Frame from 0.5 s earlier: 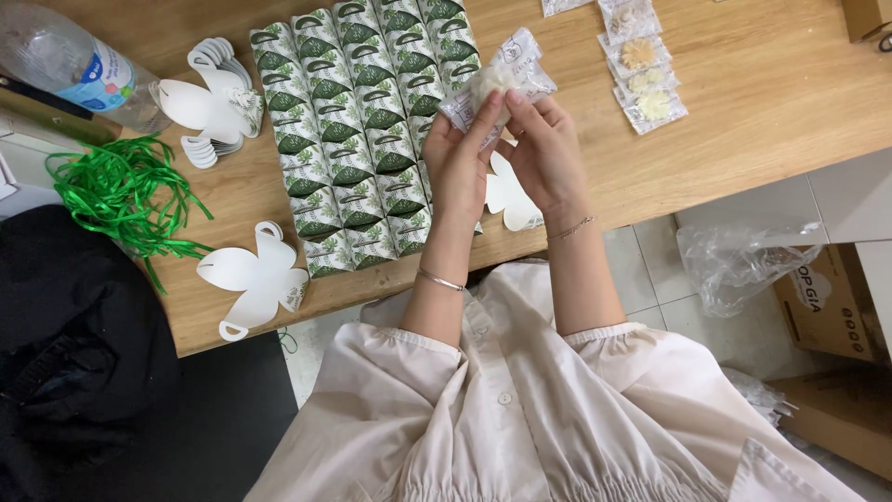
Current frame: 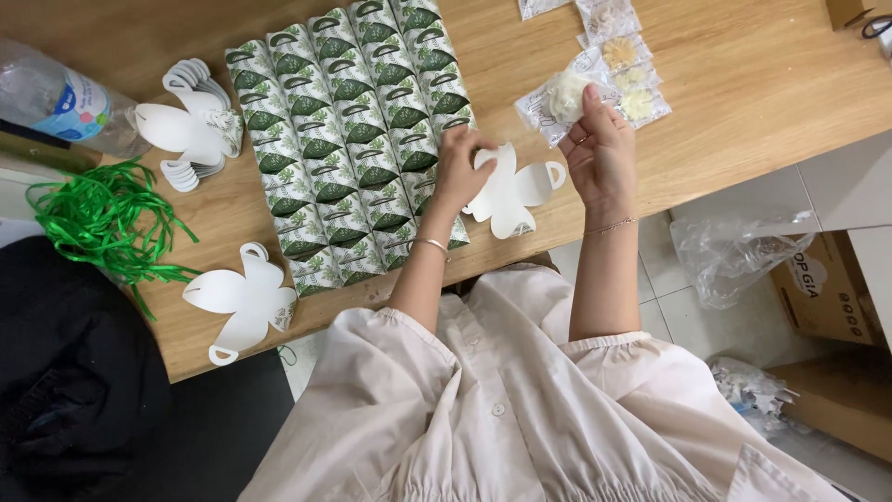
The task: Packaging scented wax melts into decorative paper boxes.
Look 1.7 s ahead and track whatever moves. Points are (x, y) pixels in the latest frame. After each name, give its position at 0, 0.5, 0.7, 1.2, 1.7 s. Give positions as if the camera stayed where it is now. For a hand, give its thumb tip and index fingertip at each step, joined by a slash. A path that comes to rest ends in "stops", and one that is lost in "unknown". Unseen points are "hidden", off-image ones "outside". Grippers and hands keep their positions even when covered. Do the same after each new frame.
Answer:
white wax melt in clear packet: (564, 98) (563, 103) (537, 110) (469, 130) (469, 125)
white petal-shaped paper box blank: (511, 190) (534, 197) (515, 173) (458, 126) (478, 118)
left hand: (495, 162)/(490, 147) (513, 183)/(510, 150) (497, 158)/(477, 105) (404, 112)/(417, 96) (476, 142)/(445, 114)
right hand: (595, 90)/(575, 95) (595, 93)/(585, 107) (563, 101)/(558, 106) (486, 117)/(488, 106) (479, 117)/(498, 97)

